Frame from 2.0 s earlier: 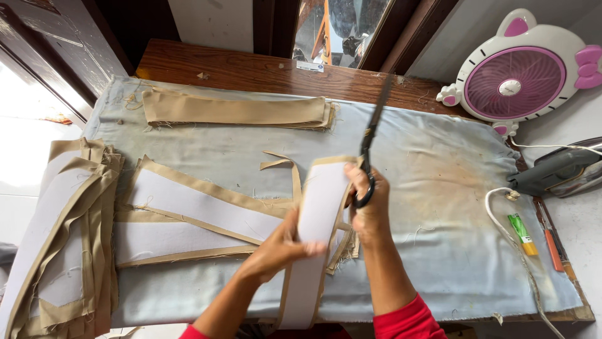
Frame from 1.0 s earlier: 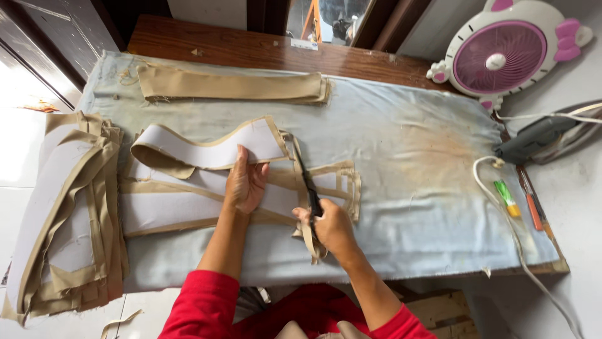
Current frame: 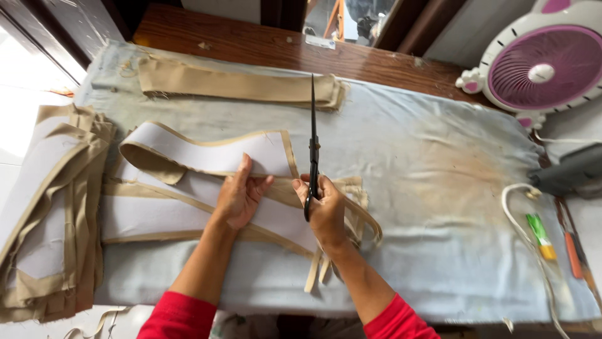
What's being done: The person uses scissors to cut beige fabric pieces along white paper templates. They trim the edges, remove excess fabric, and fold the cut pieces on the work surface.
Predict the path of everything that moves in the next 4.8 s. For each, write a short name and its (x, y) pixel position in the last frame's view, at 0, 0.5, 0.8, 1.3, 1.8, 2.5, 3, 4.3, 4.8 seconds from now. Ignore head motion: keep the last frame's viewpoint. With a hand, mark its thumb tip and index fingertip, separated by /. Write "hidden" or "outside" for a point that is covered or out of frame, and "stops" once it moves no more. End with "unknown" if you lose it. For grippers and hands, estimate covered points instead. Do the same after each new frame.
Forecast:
black tailor scissors: (314, 151) (296, 169) (296, 171) (311, 244) (309, 237) (309, 232) (310, 235) (309, 231) (310, 226)
beige fabric collar piece with white template: (193, 155) (191, 167) (185, 153) (183, 144) (187, 146) (190, 150) (189, 150) (189, 154) (194, 155)
left hand: (245, 159)/(258, 155) (242, 183)/(261, 189) (265, 174)/(272, 180) (271, 157)/(277, 168) (278, 163)/(286, 181) (284, 169)/(292, 183) (282, 168)/(290, 185) (282, 176)/(290, 185) (288, 182)/(288, 196)
right hand: (294, 182)/(300, 180) (286, 207)/(286, 209) (282, 207)/(289, 206) (299, 287)/(305, 289) (296, 279)/(304, 282) (299, 270)/(306, 279) (297, 271)/(309, 283) (294, 267)/(307, 278) (294, 260)/(311, 276)

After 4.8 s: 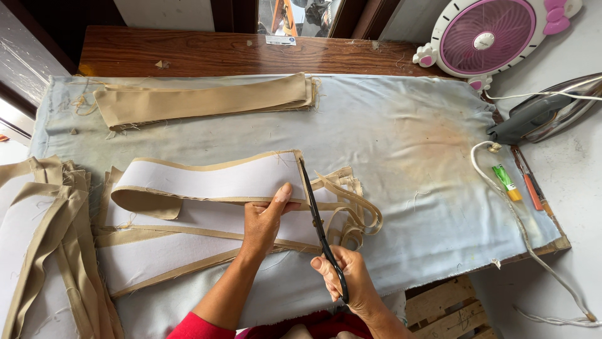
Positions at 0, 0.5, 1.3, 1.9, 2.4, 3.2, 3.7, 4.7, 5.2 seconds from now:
black tailor scissors: (318, 224) (319, 217) (317, 218) (330, 252) (325, 227) (316, 219) (348, 136) (330, 115) (312, 260)
beige fabric collar piece with white template: (188, 183) (190, 184) (189, 180) (178, 165) (183, 146) (173, 142) (210, 164) (217, 144) (215, 146)
left hand: (289, 188)/(291, 201) (293, 192)/(299, 196) (290, 191)/(296, 202) (276, 167)/(294, 185) (278, 143)/(296, 154) (266, 138)/(286, 153) (315, 165)/(312, 166) (255, 206)/(254, 198) (236, 199)/(220, 192)
right hand: (311, 260)/(330, 271) (312, 254)/(329, 263) (312, 257)/(323, 266) (332, 289)/(343, 295) (327, 266)/(341, 274) (316, 258)/(330, 265) (327, 166)/(328, 178) (328, 152)/(318, 151) (325, 300)/(328, 306)

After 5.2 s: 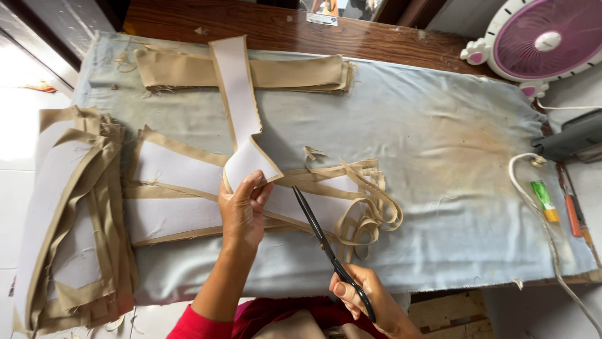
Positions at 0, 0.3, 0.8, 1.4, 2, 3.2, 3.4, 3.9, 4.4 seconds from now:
black tailor scissors: (325, 245) (315, 242) (325, 239) (327, 230) (327, 227) (351, 144) stops
beige fabric collar piece with white template: (245, 118) (243, 115) (242, 112) (242, 108) (241, 105) (275, 137) (291, 185) (295, 200) (307, 216)
left hand: (258, 174)/(243, 164) (259, 170)/(255, 168) (282, 156)/(278, 171) (284, 148)/(285, 151) (286, 146)/(286, 148) (313, 189)/(309, 189) (257, 160)/(276, 163) (272, 124)/(273, 115) (314, 153)/(317, 139)
right hand: (332, 286)/(334, 293) (324, 285)/(333, 292) (328, 274)/(340, 282) (329, 268)/(339, 274) (329, 267)/(342, 274) (311, 168)/(312, 155) (342, 202)/(332, 186) (348, 204)/(341, 193) (329, 155)/(329, 137)

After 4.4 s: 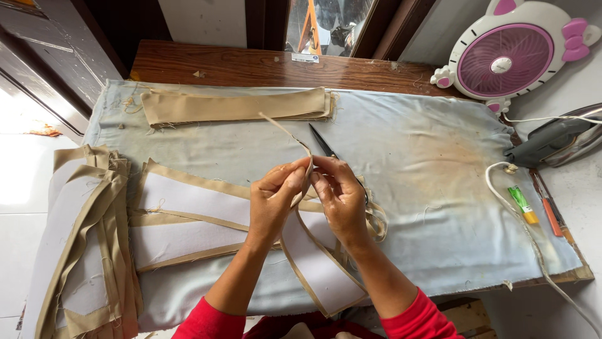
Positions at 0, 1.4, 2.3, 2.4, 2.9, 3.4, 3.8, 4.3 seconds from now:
beige fabric collar piece with white template: (299, 231) (308, 199) (269, 236) (272, 242) (280, 248) (291, 248) (295, 212) (283, 202)
left hand: (302, 173)/(304, 160) (309, 179)/(313, 159) (279, 165)/(277, 163) (290, 175)/(286, 167) (299, 179)/(294, 173) (293, 210)/(289, 209) (285, 206)/(283, 205) (264, 186)/(255, 184)
right hand: (315, 173)/(314, 158) (316, 177)/(313, 178) (289, 186)/(292, 177) (308, 162)/(314, 145) (297, 180)/(295, 177) (290, 196)/(286, 203) (289, 179)/(293, 191) (288, 197)/(291, 187)

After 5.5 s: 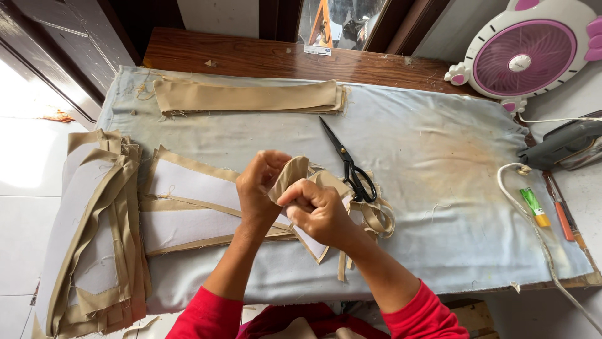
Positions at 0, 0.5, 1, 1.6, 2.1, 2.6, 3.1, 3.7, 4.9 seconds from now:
beige fabric collar piece with white template: (299, 184) (300, 203) (300, 202) (304, 205) (310, 191) (301, 205) (296, 198) (299, 196) (291, 199)
left hand: (292, 167)/(288, 163) (288, 185)/(283, 173) (286, 184)/(283, 171) (306, 188)/(305, 179) (291, 185)/(294, 169) (300, 193)/(302, 183) (286, 186)/(292, 169) (285, 189)/(293, 177) (279, 188)/(283, 177)
right hand: (288, 208)/(281, 203) (320, 176)/(316, 181) (318, 191)/(316, 188) (316, 189)/(308, 180) (290, 228)/(294, 232) (310, 196)/(316, 187) (303, 191)/(295, 185) (307, 193)/(300, 191) (307, 181)/(304, 186)

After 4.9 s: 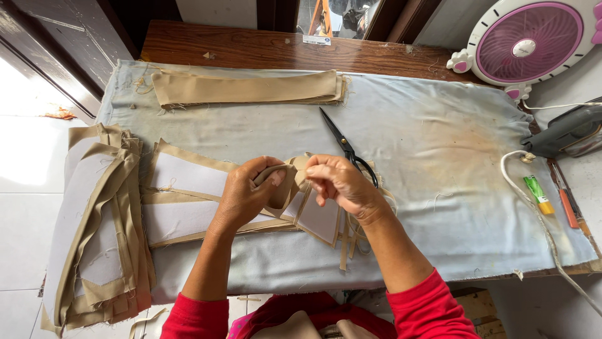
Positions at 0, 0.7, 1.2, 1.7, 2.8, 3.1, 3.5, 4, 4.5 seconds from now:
left hand: (280, 177)/(283, 167) (284, 182)/(289, 174) (289, 180)/(291, 172) (296, 187)/(295, 178) (291, 187)/(293, 179) (294, 191)/(296, 182) (293, 188)/(289, 184) (292, 186)/(288, 180) (291, 184)/(291, 175)
right hand: (307, 171)/(304, 175) (320, 150)/(324, 153) (312, 164)/(305, 153) (302, 172)/(302, 177) (324, 165)/(316, 169) (300, 179)/(298, 181) (350, 161)/(343, 155) (338, 157)/(332, 157) (306, 185)/(297, 189)

